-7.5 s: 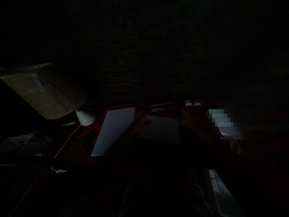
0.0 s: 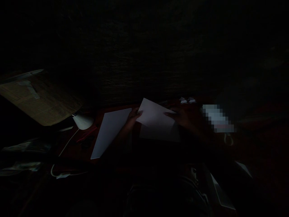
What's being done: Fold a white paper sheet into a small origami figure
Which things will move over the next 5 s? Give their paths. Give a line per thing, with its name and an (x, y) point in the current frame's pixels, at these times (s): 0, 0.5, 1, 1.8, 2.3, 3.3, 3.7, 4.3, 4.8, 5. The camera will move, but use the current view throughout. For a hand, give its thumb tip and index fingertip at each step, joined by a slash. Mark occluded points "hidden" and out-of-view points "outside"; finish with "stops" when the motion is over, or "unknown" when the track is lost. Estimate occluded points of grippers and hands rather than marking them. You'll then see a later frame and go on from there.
white paper sheet: (156, 118) (152, 112) (154, 119) (156, 119) (163, 110) (157, 120) (155, 125) stops
left hand: (142, 112)/(141, 108) (145, 113)/(146, 113) (146, 114)/(147, 115) (144, 111)/(147, 113) (150, 118)/(152, 116) (144, 111)/(146, 110) (139, 108)/(143, 108) (142, 111)/(143, 109) (142, 108)/(145, 108) (143, 108)/(147, 109)
right hand: (164, 112)/(166, 114) (161, 117)/(162, 115) (161, 116)/(162, 118) (163, 112)/(161, 110) (171, 106)/(172, 107) (162, 113)/(161, 111) (161, 119)/(155, 116) (160, 118)/(157, 118) (159, 121)/(155, 115) (159, 123)/(155, 116)

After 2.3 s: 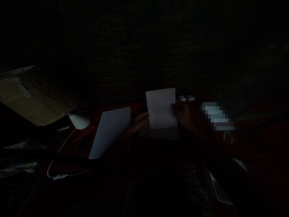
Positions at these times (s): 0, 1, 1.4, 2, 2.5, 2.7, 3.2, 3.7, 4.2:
white paper sheet: (162, 108) (156, 119) (154, 123) (155, 125) (155, 125) (156, 125) (156, 124) (159, 123) (161, 121)
left hand: (149, 116)/(151, 114) (143, 110)/(145, 109) (137, 106)/(142, 107) (141, 110)/(142, 107) (141, 106)/(143, 106) (141, 106)/(146, 107) (151, 117)/(148, 113) (151, 118)/(147, 109) (152, 123)/(155, 120)
right hand: (170, 104)/(171, 105) (161, 111)/(160, 109) (160, 117)/(154, 115) (159, 116)/(156, 117) (158, 120)/(154, 113) (158, 122)/(154, 115) (157, 120)/(155, 116) (160, 118)/(158, 113) (164, 112)/(161, 108)

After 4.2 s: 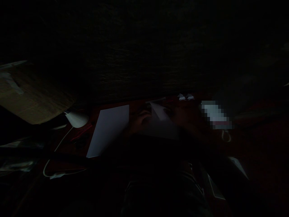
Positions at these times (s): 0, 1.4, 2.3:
right hand: (163, 110)/(160, 107) (165, 111)/(160, 106) (160, 122)/(155, 117)

